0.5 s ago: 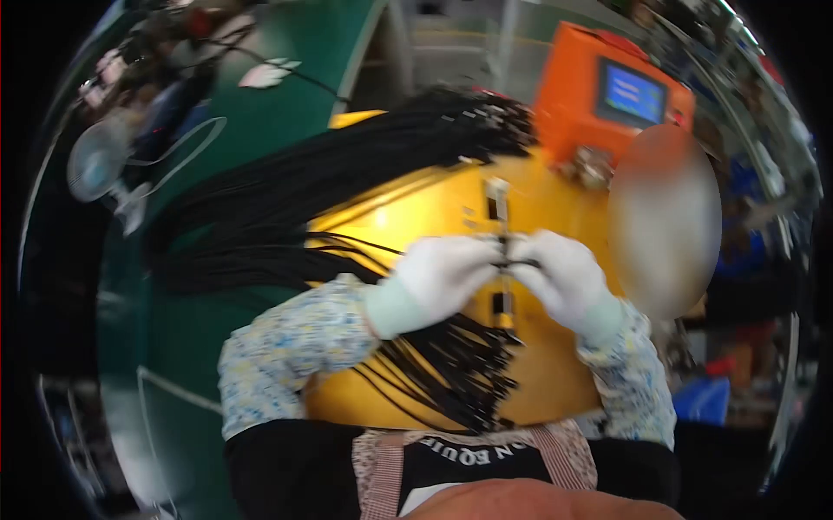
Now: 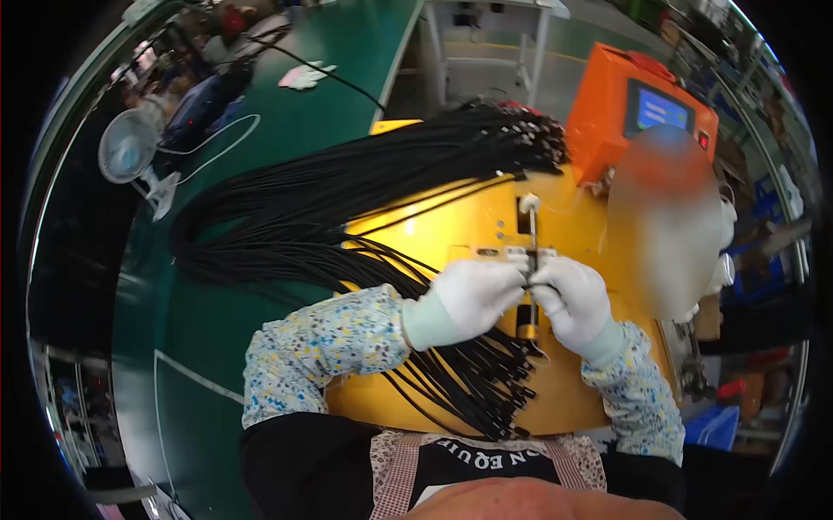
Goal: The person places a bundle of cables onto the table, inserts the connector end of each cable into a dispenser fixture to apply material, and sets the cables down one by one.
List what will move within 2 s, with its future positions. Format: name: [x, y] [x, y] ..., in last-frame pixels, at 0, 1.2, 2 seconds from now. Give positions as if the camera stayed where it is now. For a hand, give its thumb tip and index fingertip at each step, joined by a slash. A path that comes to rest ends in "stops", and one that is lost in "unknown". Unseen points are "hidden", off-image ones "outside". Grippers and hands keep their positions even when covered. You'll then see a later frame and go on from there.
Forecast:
black cable with connector: [371, 242] [400, 215] hidden
left hand: [514, 296]/[521, 284] [505, 345]/[510, 325] [513, 284]/[523, 269]
right hand: [533, 290]/[535, 282] [524, 185]/[518, 179] [530, 281]/[534, 269]

